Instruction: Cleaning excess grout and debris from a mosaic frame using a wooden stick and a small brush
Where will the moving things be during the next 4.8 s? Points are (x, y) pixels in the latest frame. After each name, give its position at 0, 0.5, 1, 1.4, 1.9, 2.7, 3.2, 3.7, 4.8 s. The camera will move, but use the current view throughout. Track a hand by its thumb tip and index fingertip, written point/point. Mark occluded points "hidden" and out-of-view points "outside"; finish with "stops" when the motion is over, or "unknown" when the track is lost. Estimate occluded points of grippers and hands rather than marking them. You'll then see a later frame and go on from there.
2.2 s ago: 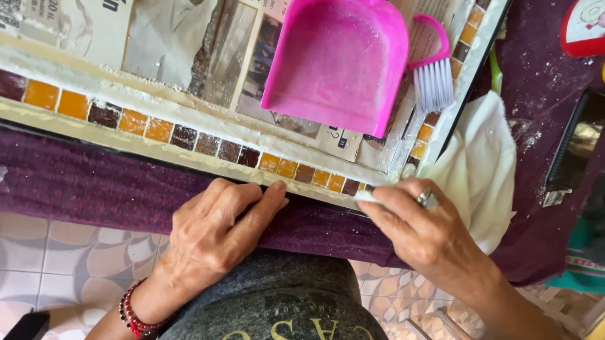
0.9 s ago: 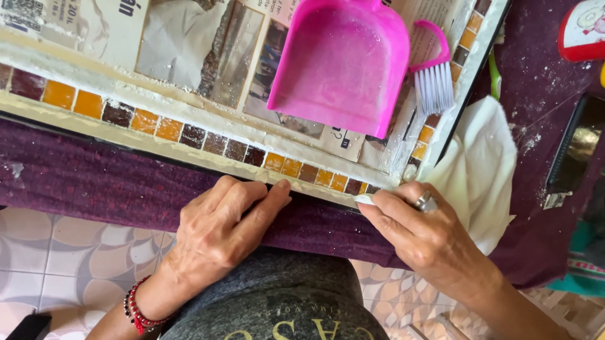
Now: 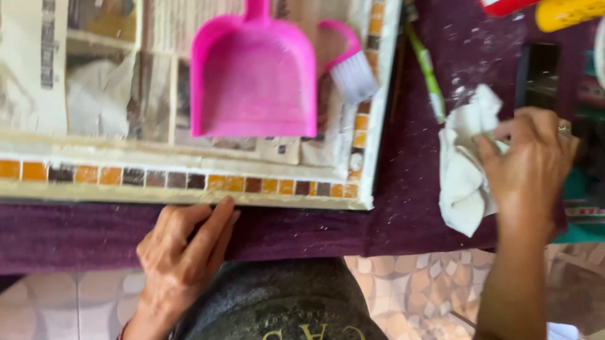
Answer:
thin wooden stick: (397, 71) (403, 56) (418, 133) (433, 215) (427, 221) (387, 142) (412, 243) (434, 188) (406, 179)
left hand: (234, 211)/(229, 199) (234, 212)/(227, 202) (232, 210)/(225, 196) (233, 210)/(225, 197) (236, 210)/(226, 196) (252, 230)/(262, 239) (304, 220)/(332, 195) (271, 239)/(288, 217) (290, 256)/(300, 246)
right hand: (484, 145)/(500, 137) (400, 88)/(409, 58) (375, 173)/(388, 180) (332, 200)/(345, 198) (323, 196)/(343, 200) (383, 236)/(379, 182) (382, 239)/(361, 201) (351, 202)/(361, 196) (366, 229)/(370, 194)

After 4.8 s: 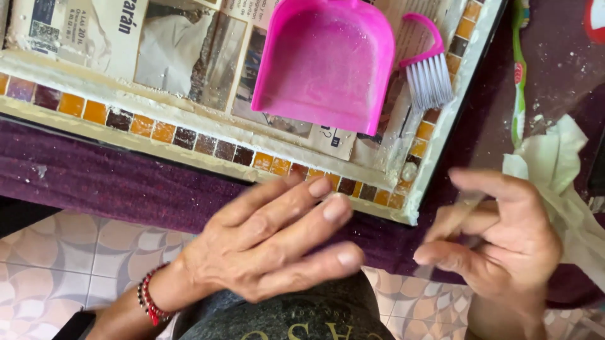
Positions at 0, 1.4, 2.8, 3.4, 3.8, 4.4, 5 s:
thin wooden stick: (468, 203) (477, 238) (470, 247) (470, 251) stops
left hand: (333, 258)/(353, 250) (297, 218)/(307, 205) (292, 221)/(312, 204) stops
right hand: (420, 248)/(431, 210) (414, 213)/(416, 190) (369, 201)/(392, 211) (369, 197)/(392, 211) (368, 202)/(392, 213) stops

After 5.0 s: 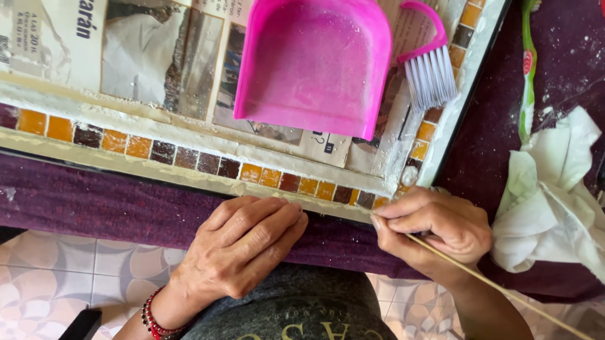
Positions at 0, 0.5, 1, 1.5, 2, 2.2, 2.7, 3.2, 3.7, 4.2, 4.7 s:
thin wooden stick: (475, 274) (477, 278) (485, 273) (461, 256) (455, 258) (458, 258) (436, 268) (451, 261) (455, 258) (452, 268) (452, 264)
right hand: (368, 216)/(394, 228) (366, 219)/(391, 229) (371, 226)/(390, 231) (342, 206)/(367, 216) (341, 209)/(364, 220) (340, 218)/(362, 224) (344, 209)/(361, 217) (338, 207)/(358, 217) (348, 214)/(359, 220) (340, 218)/(354, 222) (336, 212)/(353, 216)

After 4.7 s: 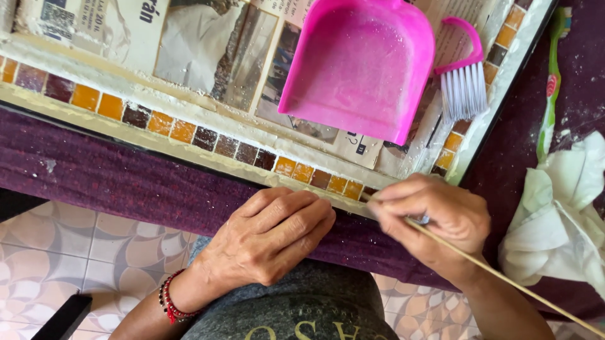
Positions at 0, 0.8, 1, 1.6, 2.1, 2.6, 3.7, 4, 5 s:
thin wooden stick: (482, 266) (486, 260) (485, 264) (481, 269) (479, 271) (483, 274) (461, 250) stops
left hand: (315, 231)/(331, 215) (316, 231)/(331, 216) (317, 230)/(331, 215) (316, 231)/(331, 215) (316, 230)/(332, 214) (316, 229)/(332, 215) (309, 233)/(320, 219) stops
right hand: (367, 210)/(384, 215) (365, 209)/(385, 210) (365, 207)/(382, 209) (365, 205)/(386, 210) (367, 205)/(386, 216) (366, 205)/(385, 213) (346, 197)/(361, 208) (348, 196)/(361, 205) (345, 199)/(365, 208)

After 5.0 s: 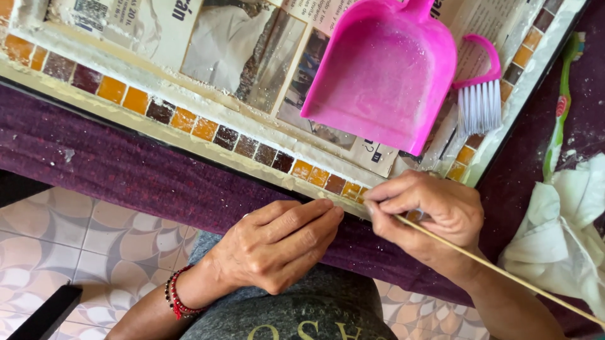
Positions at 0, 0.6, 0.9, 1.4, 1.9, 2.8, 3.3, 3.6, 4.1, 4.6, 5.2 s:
thin wooden stick: (480, 261) (482, 261) (483, 265) (480, 262) (479, 261) (483, 263) (484, 272) (484, 266) (484, 272) (486, 271) (467, 273)

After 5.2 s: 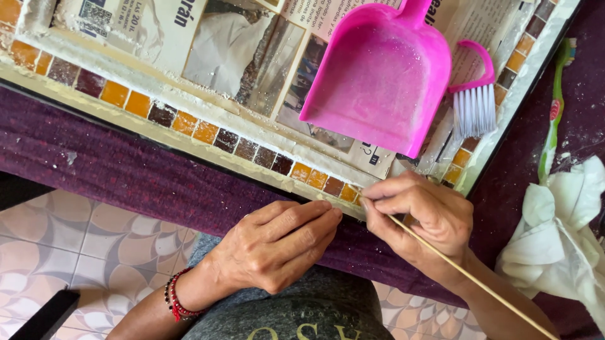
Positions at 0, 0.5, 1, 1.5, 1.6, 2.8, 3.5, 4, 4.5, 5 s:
thin wooden stick: (463, 271) (457, 274) (452, 274) (458, 265) (455, 270) (467, 265) (461, 259) (455, 260) (468, 257) (451, 250)
left hand: (326, 237)/(335, 225) (327, 237)/(335, 225) (326, 239)/(332, 226) (326, 240)/(333, 225) (326, 240)/(333, 226) (325, 241)/(331, 229) (319, 246)/(327, 234) (317, 246)/(328, 233) (318, 244)/(327, 233) (294, 239)/(312, 217)
right hand: (361, 198)/(384, 213) (362, 197)/(384, 215) (354, 206)/(372, 217) (357, 202)/(372, 214) (357, 203)/(371, 216) (351, 211)/(368, 219) (349, 202)/(360, 208) (335, 203)/(351, 207) (347, 201)/(359, 207) (334, 199)/(349, 207)

